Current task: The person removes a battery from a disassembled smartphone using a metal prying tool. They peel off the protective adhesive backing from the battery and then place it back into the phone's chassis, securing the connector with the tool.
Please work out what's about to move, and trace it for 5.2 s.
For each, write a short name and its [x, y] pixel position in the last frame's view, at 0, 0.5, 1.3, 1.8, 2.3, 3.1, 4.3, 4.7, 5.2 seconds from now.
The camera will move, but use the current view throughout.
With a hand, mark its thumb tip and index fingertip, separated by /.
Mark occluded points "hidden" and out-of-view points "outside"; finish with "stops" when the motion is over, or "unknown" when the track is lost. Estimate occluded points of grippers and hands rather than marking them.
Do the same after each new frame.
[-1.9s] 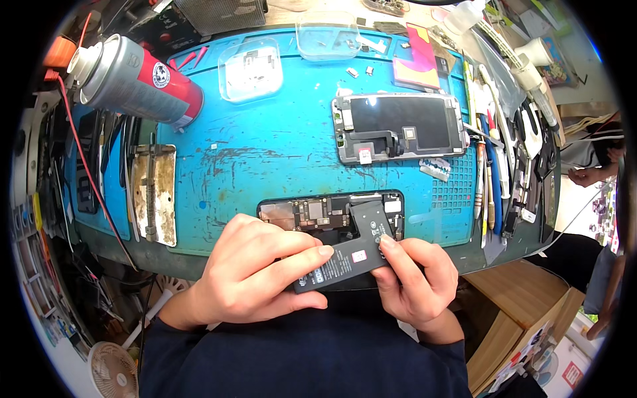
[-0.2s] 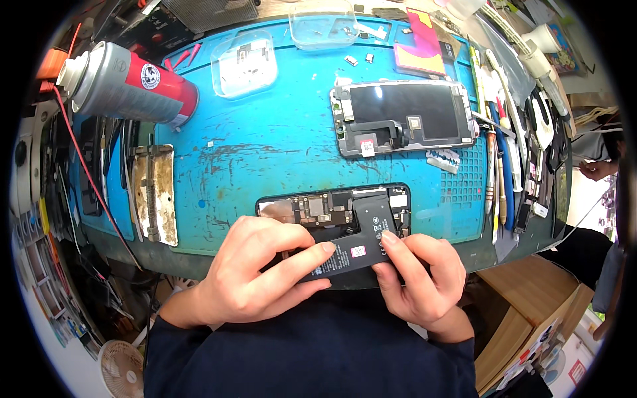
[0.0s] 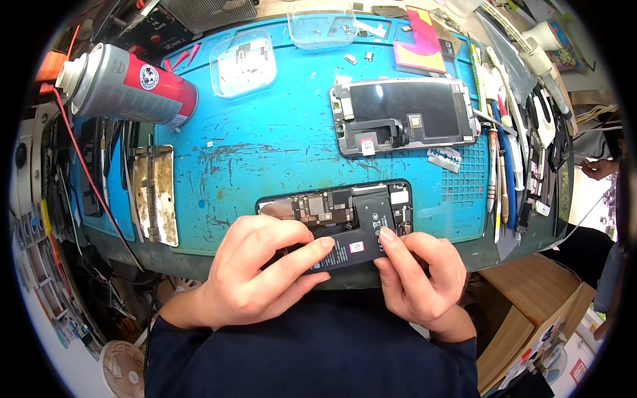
black L-shaped battery with white print and pink sticker: [350, 246] [350, 241] [350, 239] [356, 237] [357, 236] [357, 234] [351, 234] stops
open smartphone chassis: [333, 217] [335, 214] [338, 214] [352, 216] [361, 213] [358, 215] [341, 219] stops
left hand: [315, 276]/[328, 244] [311, 269]/[324, 237] [304, 266]/[325, 234] [341, 278]/[341, 213] [349, 260]/[358, 194] [352, 259]/[353, 194] [326, 264]/[326, 224] [324, 260]/[326, 223] [321, 257]/[324, 221]
right hand: [379, 254]/[384, 232] [380, 250]/[386, 232] [384, 247]/[387, 231] [382, 249]/[388, 233] [381, 249]/[386, 233] [378, 253]/[387, 233] [387, 243]/[403, 222] [388, 241]/[402, 220] [399, 236]/[405, 219]

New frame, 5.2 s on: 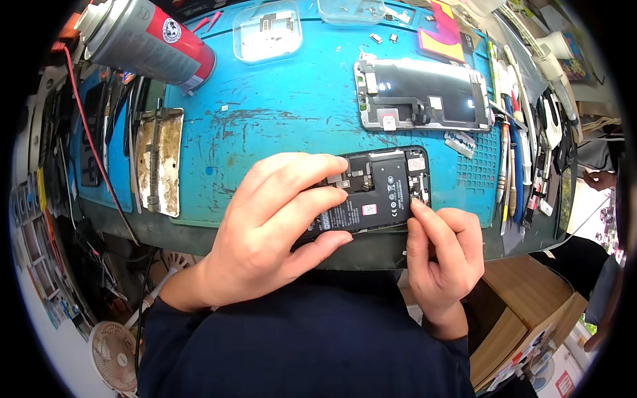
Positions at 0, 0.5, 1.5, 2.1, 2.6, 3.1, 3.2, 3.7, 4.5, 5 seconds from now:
black L-shaped battery with white print and pink sticker: [366, 209] [367, 209] [369, 209] [369, 209] [369, 208] [349, 207] stops
open smartphone chassis: [356, 194] [354, 194] [355, 193] [360, 195] [358, 193] [347, 189] [331, 185] [338, 188] [343, 186] [343, 186]
metal tweezers with yellow patch: hidden hidden hidden hidden hidden hidden [508, 177] [511, 169] [503, 234] [493, 248]
left hand: [330, 235]/[338, 195] [333, 238]/[336, 195] [343, 245]/[345, 181] [340, 241]/[358, 181] [335, 239]/[357, 183] [306, 240]/[325, 158] [297, 236]/[314, 150] [309, 215]/[326, 173] [335, 187]/[361, 155] [324, 191]/[341, 167]
right hand: [410, 220]/[419, 200] [418, 232]/[412, 206] [411, 203]/[422, 184] [426, 209]/[418, 183] [430, 205]/[421, 180] [524, 199]/[528, 194] [510, 198]/[516, 193] [508, 182]/[516, 191] [505, 233]/[514, 188] [457, 230]/[461, 208]

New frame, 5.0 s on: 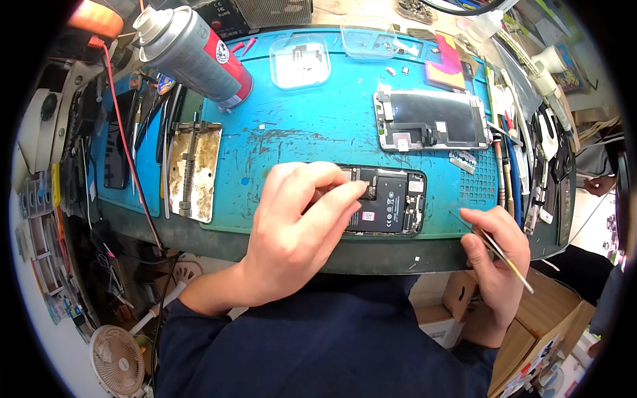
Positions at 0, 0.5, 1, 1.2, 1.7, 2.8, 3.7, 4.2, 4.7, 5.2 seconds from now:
metal tweezers with yellow patch: [495, 251] [454, 213] [449, 194] [451, 177] [452, 167] [427, 130] [453, 273] [456, 267] [455, 264] [450, 265]
left hand: [346, 204]/[363, 181] [351, 220]/[366, 194] [348, 221]/[367, 192] [349, 221]/[368, 191] [348, 221]/[369, 190] [347, 220]/[365, 190] [307, 235]/[315, 199] [307, 228]/[321, 199] [307, 228]/[325, 197] [310, 231]/[331, 197]
right hand: [462, 237]/[465, 218] [397, 223]/[407, 200] [393, 206]/[403, 190] [398, 192]/[405, 186] [398, 189]/[405, 181] [393, 166]/[402, 168] [427, 257]/[434, 246] [430, 254]/[429, 244] [426, 250]/[423, 244] [420, 255]/[417, 243]

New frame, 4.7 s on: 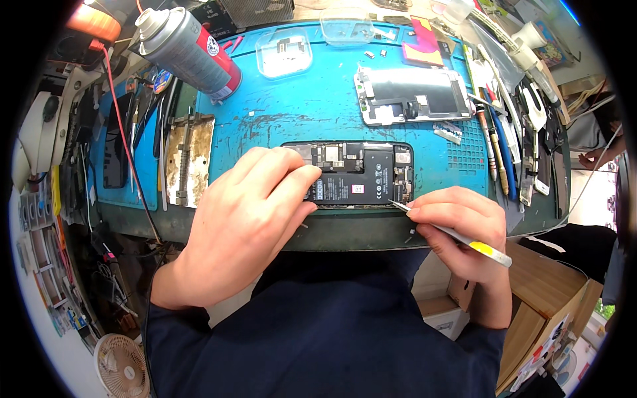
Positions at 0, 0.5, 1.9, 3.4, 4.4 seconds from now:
black L-shaped battery with white print and pink sticker: [354, 187] [354, 187] [354, 209] [358, 244] [355, 245]
metal tweezers with yellow patch: [453, 234] [447, 235] [403, 289] [476, 240] [474, 248]
left hand: [300, 208]/[315, 173] [304, 210]/[321, 173] [311, 228]/[332, 191] [347, 224]/[354, 213] [345, 224]/[352, 217]
right hand: [422, 223]/[417, 214] [417, 229]/[411, 215] [388, 240]/[404, 205] [398, 228]/[386, 184] [397, 229]/[389, 190]

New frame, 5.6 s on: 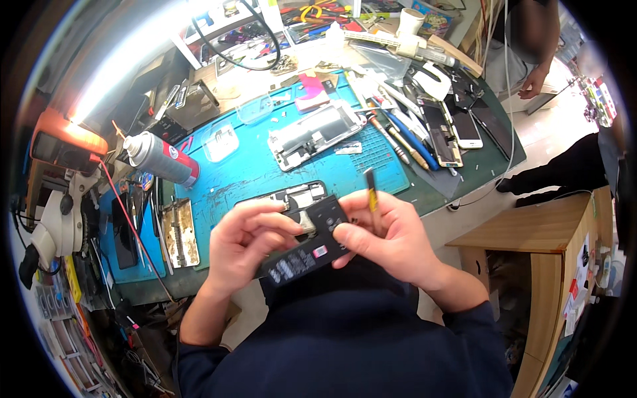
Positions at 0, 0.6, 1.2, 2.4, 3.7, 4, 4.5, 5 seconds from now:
black L-shaped battery with white print and pink sticker: [315, 251] [317, 224] [330, 188] [287, 164] [294, 215] [290, 223] hidden hidden
metal tweezers with yellow patch: [374, 204] [382, 165] stops
black L-shaped battery with gold print: hidden hidden [496, 79] [331, 171] [315, 208] [312, 211] [276, 196] [253, 213]
left hand: [281, 239]/[280, 209] [306, 236]/[309, 214] [316, 202]/[322, 181] [298, 188]/[328, 162] [306, 265]/[298, 161] [307, 275]/[300, 166] [251, 241]/[261, 161] [291, 285]/[207, 211]
right hand: [340, 231]/[330, 208] [407, 133]/[417, 126] [502, 94]/[501, 87] [338, 221]/[340, 167] [345, 231]/[336, 197] [344, 235]/[334, 201] [323, 234]/[323, 203] [285, 250]/[272, 229]

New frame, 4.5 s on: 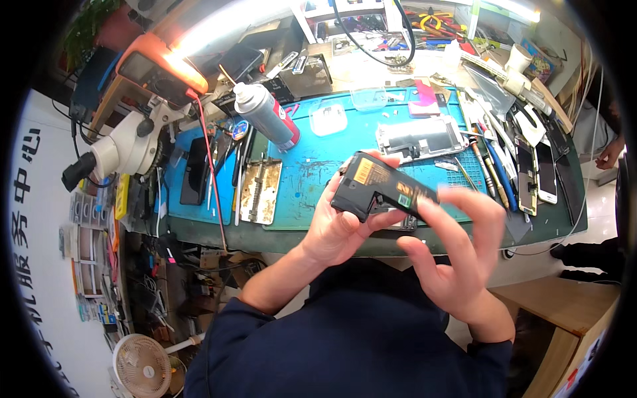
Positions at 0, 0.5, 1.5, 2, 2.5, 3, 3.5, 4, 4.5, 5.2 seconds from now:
black L-shaped battery with gold print: [383, 185] [359, 193] [358, 197] [363, 195] [371, 200] [373, 205] [375, 197] [390, 244] [407, 202] [394, 213]
left hand: [350, 218]/[371, 148] [366, 272]/[313, 177] [367, 270]/[309, 191] [373, 268]/[315, 186] [379, 270]/[326, 192] [380, 275]/[329, 199] [358, 272]/[339, 164] [335, 276]/[401, 200] [382, 236]/[351, 149] [377, 220]/[370, 216]
right hand: [413, 235]/[428, 205] [375, 237]/[374, 214] [379, 235]/[369, 214] [382, 239]/[374, 222] [388, 241]/[380, 227] [389, 246]/[381, 225] [396, 250]/[395, 235] [413, 252]/[397, 230] [402, 224]/[393, 216] [385, 236]/[377, 208]

